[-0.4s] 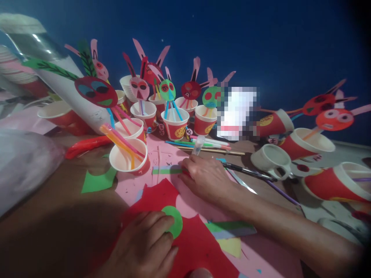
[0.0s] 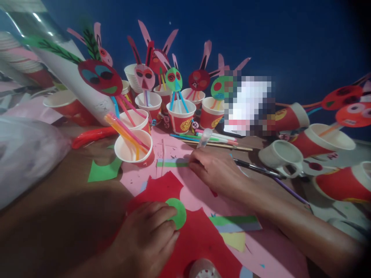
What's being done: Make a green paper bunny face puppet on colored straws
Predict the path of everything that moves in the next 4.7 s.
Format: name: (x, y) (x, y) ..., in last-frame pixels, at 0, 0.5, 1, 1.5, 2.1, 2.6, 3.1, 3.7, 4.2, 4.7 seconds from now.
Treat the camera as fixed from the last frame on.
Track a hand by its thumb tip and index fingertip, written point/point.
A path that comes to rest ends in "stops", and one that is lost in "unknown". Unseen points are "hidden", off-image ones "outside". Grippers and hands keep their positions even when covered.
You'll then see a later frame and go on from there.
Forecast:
red paper ear strip: hidden hidden hidden (201, 160) (181, 237) (179, 206) (191, 217) (184, 219) hidden hidden
left hand: (173, 228)/(179, 232) (168, 224)/(177, 229) (162, 215)/(172, 218) (159, 203)/(169, 213) (171, 215)/(168, 219) (168, 212)/(172, 211) (177, 251)/(183, 227) (181, 253)/(182, 229) (181, 251)/(183, 230) (182, 248)/(185, 225)
right hand: (193, 161)/(193, 165) (194, 164)/(191, 164) (194, 163)/(194, 166) (195, 166)/(197, 171) (204, 259)/(202, 265) (190, 205)/(186, 208) (201, 215)/(190, 212) (194, 220)/(190, 224) stops

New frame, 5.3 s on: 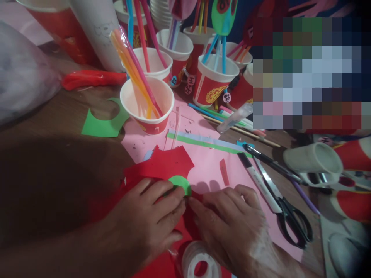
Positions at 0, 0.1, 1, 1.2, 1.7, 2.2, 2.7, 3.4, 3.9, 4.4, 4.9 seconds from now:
red paper ear strip: (224, 172) (224, 172) (224, 172) (223, 166) (222, 166) (223, 178) (228, 196) (230, 197) (202, 187) (195, 190) (194, 185)
left hand: (180, 225)/(187, 208) (180, 224)/(187, 207) (186, 229)/(192, 206) (188, 232)/(192, 207) (183, 230)/(190, 210) (165, 213)/(185, 208) (213, 191)/(207, 202) (204, 189)/(192, 212) (196, 187)/(194, 200) (174, 211)/(184, 205) (176, 214)/(181, 211)
right hand: (201, 209)/(190, 201) (197, 211)/(188, 200) (234, 168)/(232, 173) (224, 171)/(229, 171) (227, 171)/(229, 171) (234, 181)/(237, 187) unknown

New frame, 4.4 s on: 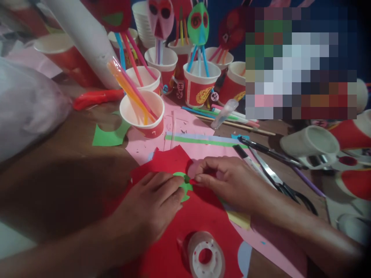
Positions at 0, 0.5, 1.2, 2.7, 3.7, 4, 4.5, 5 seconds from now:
green paper bunny face: (181, 186) (183, 186) (176, 183) (206, 161) (203, 163) (204, 163) (202, 159) (198, 167)
red paper ear strip: hidden hidden (167, 163) (209, 120) (204, 127) (204, 126) (202, 123) (191, 134)
red paper ear strip: (194, 182) (193, 179) (186, 155) (253, 129) (242, 133) (244, 130) (241, 139) (232, 149)
left hand: (177, 203)/(187, 197) (179, 205)/(185, 203) (166, 171)/(165, 182) (205, 147)/(193, 148) (198, 148)/(185, 150) (199, 148)/(189, 157) (197, 144)/(191, 154) (209, 154)/(208, 148)
right hand: (199, 176)/(194, 180) (197, 173)/(192, 176) (209, 150)/(207, 150) (247, 122)/(234, 146) (234, 133)/(233, 155) (235, 131)/(235, 153) (223, 146)/(224, 149) (215, 154)/(218, 160)

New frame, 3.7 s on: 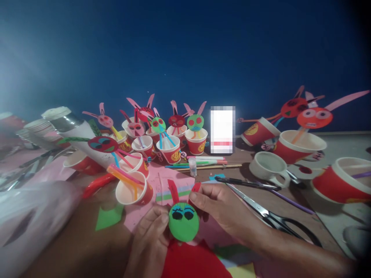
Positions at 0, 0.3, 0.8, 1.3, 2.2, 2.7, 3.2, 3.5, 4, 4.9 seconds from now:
green paper bunny face: (184, 222) (184, 221) (181, 218) (179, 228) (181, 231) (180, 231) (179, 231) (177, 231) (178, 231) (180, 224)
red paper ear strip: (173, 192) (173, 191) (171, 190) (165, 202) (166, 207) (166, 206) (167, 206) (166, 205) (167, 206) (171, 197)
red paper ear strip: (195, 191) (197, 187) (200, 193) (196, 203) (190, 199) (190, 200) (189, 201) (188, 202) (189, 206) (191, 195)
left hand: (171, 212)/(164, 215) (171, 212)/(167, 221) (169, 209)/(169, 218) (177, 215)/(181, 207) (182, 217)/(184, 232) (181, 218)/(183, 233) (181, 218)/(181, 234) (180, 218)/(178, 232) (181, 218)/(182, 228) (174, 214)/(179, 219)
right hand: (189, 193)/(195, 210) (190, 191)/(197, 207) (189, 203)/(191, 205) (185, 212)/(188, 216) (185, 205)/(192, 219) (184, 206)/(194, 221) (183, 208)/(192, 223) (183, 208)/(189, 223) (184, 217)/(193, 226) (187, 209)/(193, 212)

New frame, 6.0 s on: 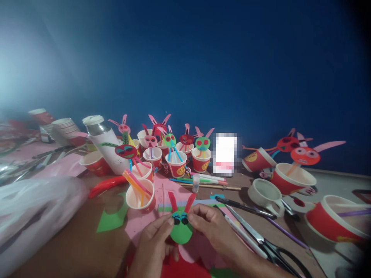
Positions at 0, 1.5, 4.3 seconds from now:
green paper bunny face: (181, 228) (184, 230) (176, 216)
red paper ear strip: (173, 202) (177, 205) (165, 195)
red paper ear strip: (190, 203) (195, 206) (181, 191)
left hand: (176, 217)/(180, 222) (181, 223)/(185, 230) (175, 220)/(178, 216)
right hand: (187, 214)/(190, 223) (187, 216)/(185, 218) (197, 229)/(201, 252)

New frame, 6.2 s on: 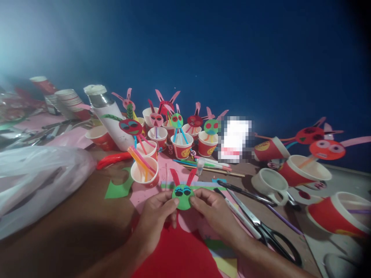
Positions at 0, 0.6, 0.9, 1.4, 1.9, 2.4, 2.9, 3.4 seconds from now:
green paper bunny face: (183, 198) (184, 198) (184, 196) (183, 199) (184, 199) (183, 199) (188, 207) (188, 209)
red paper ear strip: (175, 177) (175, 177) (177, 176) (174, 179) (175, 179) (174, 178) (180, 186) (181, 186)
red paper ear strip: (191, 177) (192, 177) (193, 177) (192, 179) (192, 180) (191, 179) (199, 188) (199, 189)
left hand: (178, 198)/(181, 201) (178, 197)/(177, 203) (178, 196)/(178, 201) (177, 195)/(173, 201) (177, 195)/(173, 200) (176, 195)/(171, 200) (181, 203)/(176, 208) (182, 204)/(176, 209)
right hand: (191, 197)/(190, 203) (192, 198)/(190, 203) (193, 198)/(190, 202) (192, 199)/(191, 206) (192, 198)/(192, 206) (202, 187)/(195, 194) (189, 208)/(187, 209) (191, 206)/(192, 211)

